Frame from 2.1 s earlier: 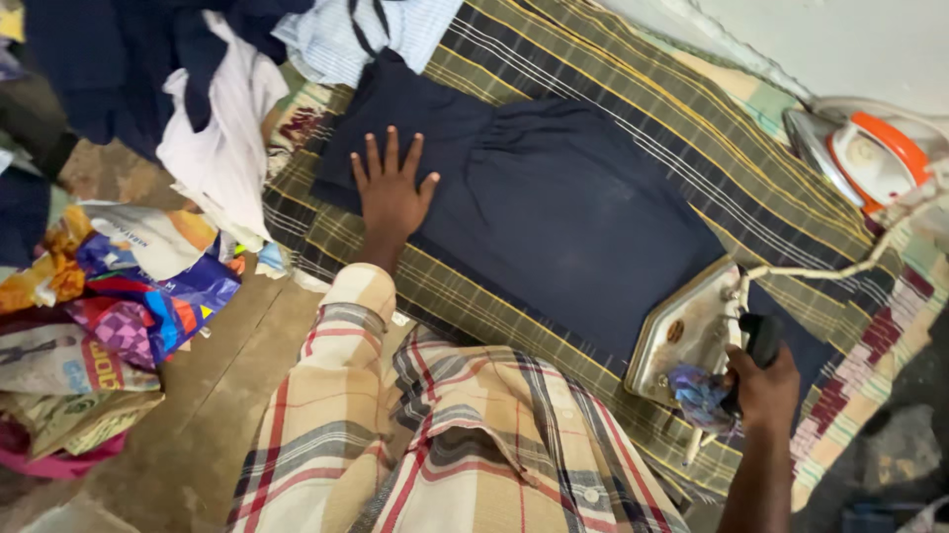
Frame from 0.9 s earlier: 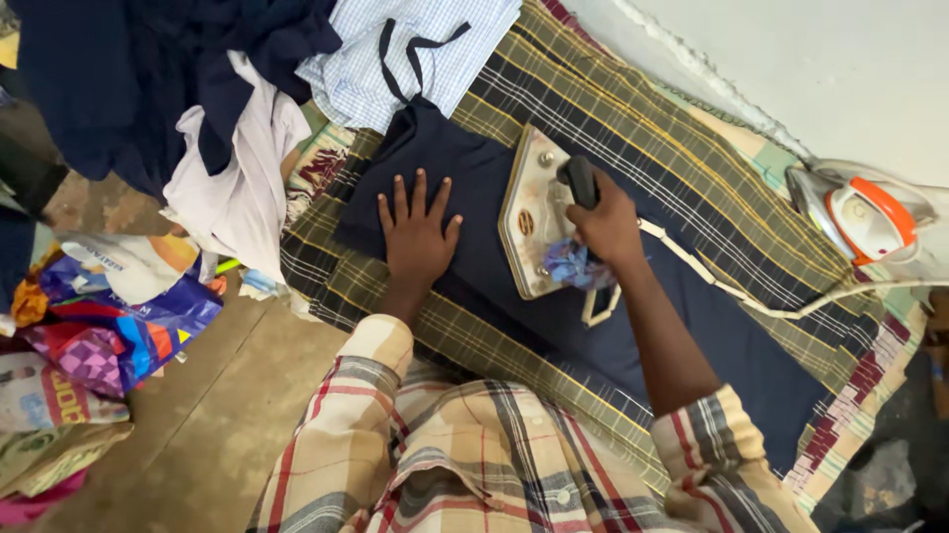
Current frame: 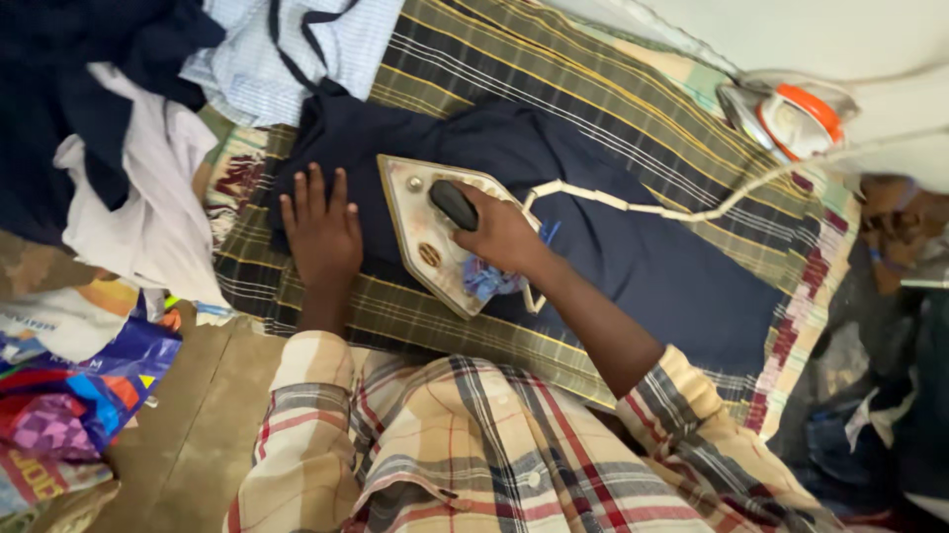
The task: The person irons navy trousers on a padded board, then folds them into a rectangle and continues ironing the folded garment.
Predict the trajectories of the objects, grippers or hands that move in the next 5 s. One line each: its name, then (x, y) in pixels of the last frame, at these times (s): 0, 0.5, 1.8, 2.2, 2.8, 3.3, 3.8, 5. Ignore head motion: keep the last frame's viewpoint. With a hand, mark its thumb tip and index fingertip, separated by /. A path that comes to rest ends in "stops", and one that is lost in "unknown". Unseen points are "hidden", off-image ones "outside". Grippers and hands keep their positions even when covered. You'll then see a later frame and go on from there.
metal iron with black handle: (449, 232) (582, 282) (682, 291) (734, 232) (762, 228) stops
navy trousers: (564, 237) (564, 237) (564, 237) (564, 237) (564, 237) (564, 237) (554, 241) (547, 252)
left hand: (353, 205)/(338, 170) (349, 200)/(335, 164) (541, 247)/(540, 204) (541, 246)/(540, 204) (538, 243)/(539, 202) (431, 232)/(427, 206) (326, 214)/(264, 207) (283, 217)/(250, 232)
right hand: (455, 237)/(452, 179) (610, 288)/(617, 255) (724, 295)/(743, 267) (777, 223)/(793, 202) (802, 228)/(809, 184) (769, 371)/(803, 375) (731, 355)/(741, 361) (729, 363)/(737, 364)

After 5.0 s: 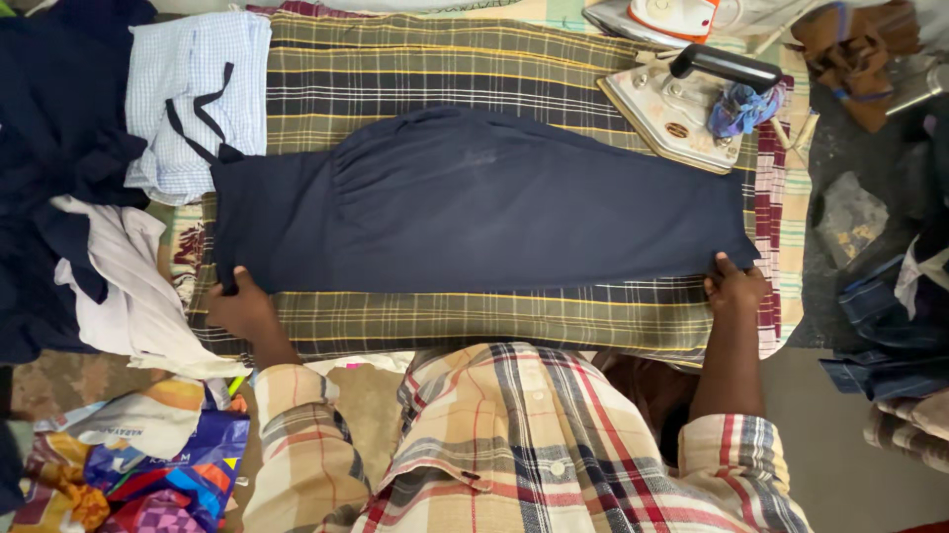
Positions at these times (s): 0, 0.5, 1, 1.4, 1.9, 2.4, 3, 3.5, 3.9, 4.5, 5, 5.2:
metal iron with black handle: (687, 107) (687, 107) (687, 107) (687, 107) (687, 107) (687, 107) (687, 107) (687, 107) (687, 107) (726, 89) (755, 122) (751, 211)
navy trousers: (477, 210) (481, 209) (470, 289) (470, 286) (455, 231) (463, 241) (457, 252) (441, 218) stops
left hand: (241, 267)/(220, 291) (258, 261)/(239, 269) (123, 307)/(122, 309) (170, 205)/(150, 200) (227, 126)/(181, 107) (304, 150)/(297, 146) (309, 137)/(301, 123) (496, 266)/(481, 225) (499, 245)/(482, 208) (569, 190)/(558, 143) stops
right hand: (716, 250)/(727, 248) (744, 239)/(738, 240) (837, 312)/(868, 304) (800, 232)/(803, 227) (728, 172)/(739, 170) (756, 192)/(773, 186) (776, 179)/(793, 178) (576, 261)/(590, 217) (742, 172)/(767, 156) (753, 78)/(762, 53) (782, 131)/(802, 137) (789, 230)/(793, 229)

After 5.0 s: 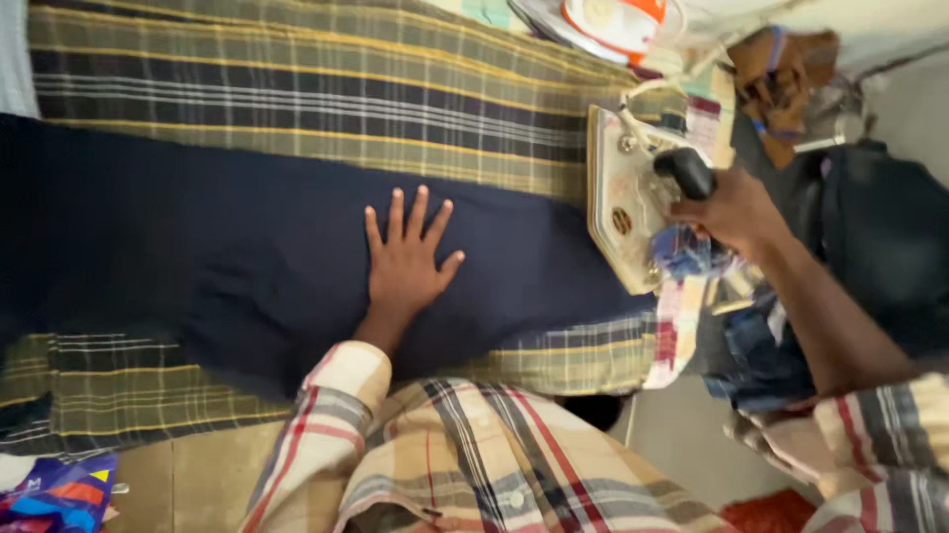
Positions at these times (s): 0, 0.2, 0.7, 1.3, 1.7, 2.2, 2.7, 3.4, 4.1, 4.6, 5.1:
metal iron with black handle: (649, 195) (646, 286) (600, 304) (588, 267) (517, 301) (482, 256) (436, 304) (373, 274) (267, 276) (118, 252) (229, 319)
left hand: (462, 258)/(448, 206) (461, 258)/(448, 206) (461, 262)/(446, 211) (399, 262)/(372, 220) (306, 284)/(266, 248) (298, 282)/(259, 245) (289, 287)/(249, 248) (161, 291)/(105, 258) (42, 328)/outside outside outside
right hand: (675, 212)/(693, 218) (681, 317)/(685, 313) (622, 313)/(633, 306) (609, 277)/(637, 261) (526, 313)/(555, 290) (492, 258)/(514, 232) (437, 321)/(451, 281) (367, 290)/(376, 249) (248, 299)/(239, 257) (67, 269)/(46, 215) (207, 349)/(184, 316)

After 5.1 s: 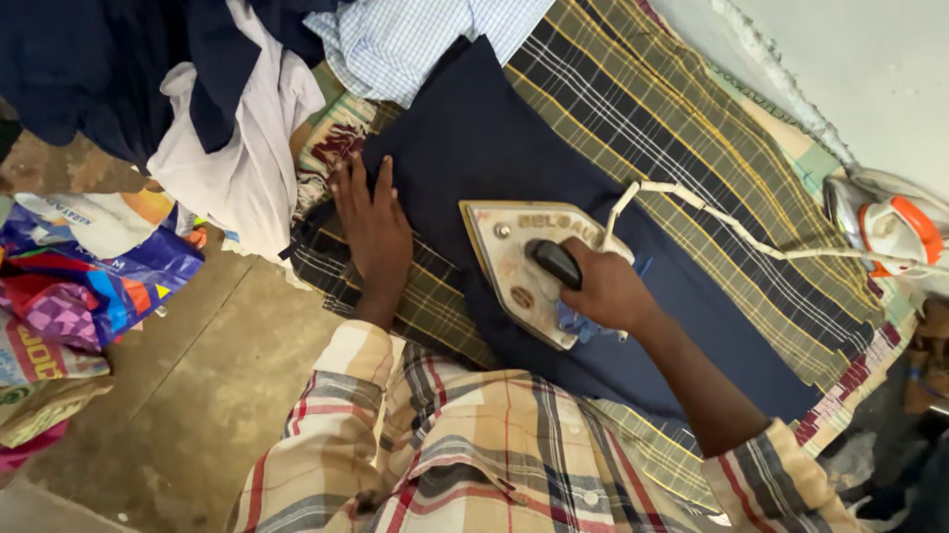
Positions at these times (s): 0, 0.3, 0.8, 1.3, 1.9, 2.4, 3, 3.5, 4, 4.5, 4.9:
metal iron with black handle: (540, 266) (499, 222) (534, 263) (676, 369) (671, 374) (620, 335) (756, 422) (835, 428) (868, 428) (910, 443) (910, 443)
navy trousers: (571, 215) (571, 215) (571, 215) (571, 215) (571, 215) (571, 215) (571, 215) (571, 215) (571, 215) (571, 215) (604, 279)
left hand: (394, 192)/(387, 160) (392, 193)/(391, 158) (357, 160)/(358, 126) (475, 286)/(450, 253) (474, 333)/(484, 325) (471, 324)/(482, 319) (476, 313)/(480, 310) (480, 312)/(482, 308) (490, 314)/(491, 309) (550, 225)/(556, 212) (573, 175)/(586, 151)
right hand: (565, 290)/(563, 254) (516, 226)/(520, 189) (554, 269)/(558, 225) (698, 389)/(705, 356) (689, 394)/(684, 358) (600, 350)/(601, 323) (751, 435)/(764, 416) (852, 433)/(860, 428) (881, 442)/(907, 427) (734, 338)/(760, 319) (741, 319)/(754, 314)

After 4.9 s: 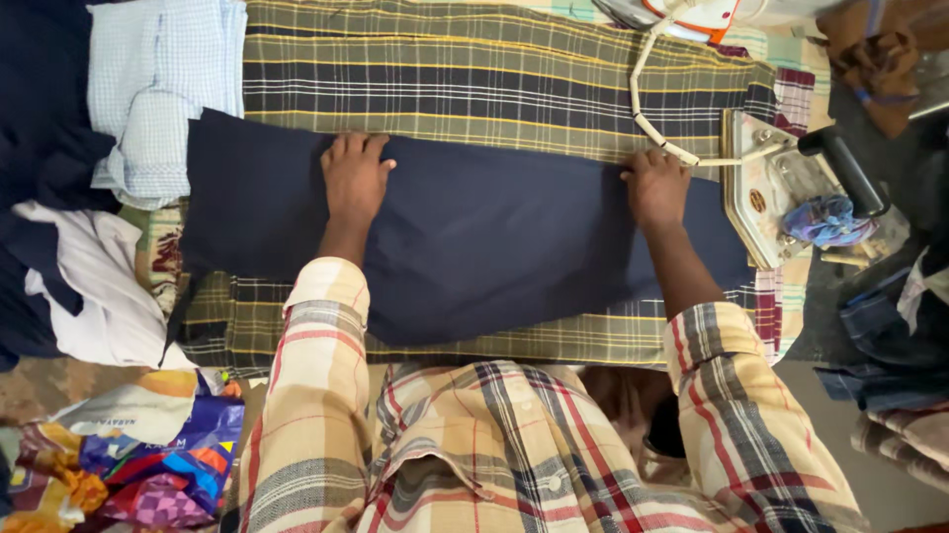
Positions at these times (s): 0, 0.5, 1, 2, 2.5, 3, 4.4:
metal iron with black handle: (786, 188) (786, 188) (839, 184) (818, 207) (846, 252) (909, 232) (833, 224)
navy trousers: (467, 234) (469, 253) (525, 221) (525, 221) (525, 221) (525, 221) (450, 202)
left hand: (393, 166)/(387, 141) (385, 157)/(364, 145) (371, 166)/(343, 158) (483, 219)/(462, 185) (484, 218)/(465, 183) (477, 212)/(451, 173) (215, 182)/(178, 174)
right hand: (626, 175)/(632, 164) (651, 190)/(668, 171) (861, 167)/(903, 145) (827, 209)/(829, 215) (883, 243)/(884, 250) (945, 212)/outside (700, 228)/(731, 217)

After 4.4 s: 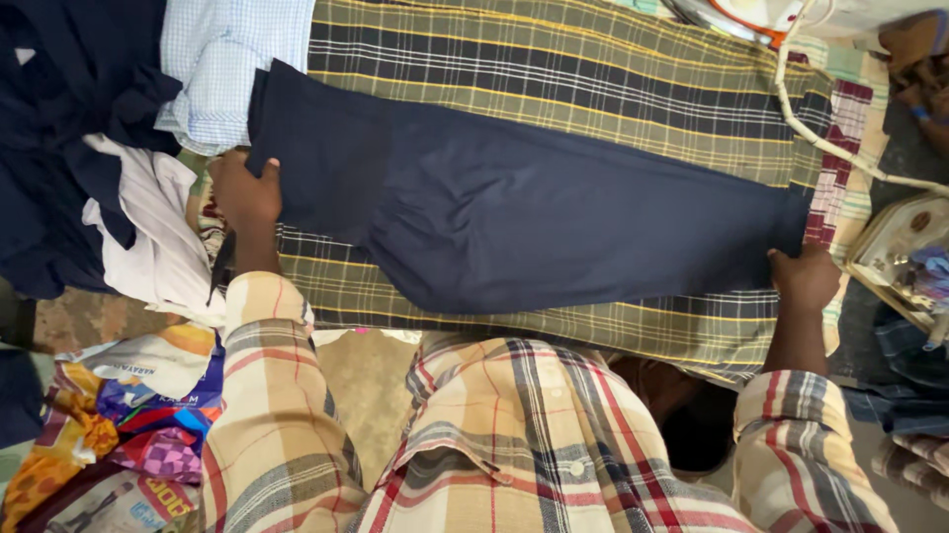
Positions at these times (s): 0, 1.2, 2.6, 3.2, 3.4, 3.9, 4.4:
navy trousers: (512, 207) (588, 216) (596, 221) (602, 222) (601, 222) (577, 217) (588, 218)
left hand: (275, 163)/(241, 152) (601, 281)/(602, 256) (579, 315)/(583, 273) (471, 257)/(463, 222) (449, 265)/(433, 229) (438, 270)/(437, 240) (498, 274)/(493, 233)
right hand: (763, 251)/(799, 243) (768, 250)/(804, 245) (595, 201)/(635, 181) (546, 189)/(570, 143) (538, 163)/(567, 125) (559, 236)/(603, 190) (597, 240)/(634, 209)

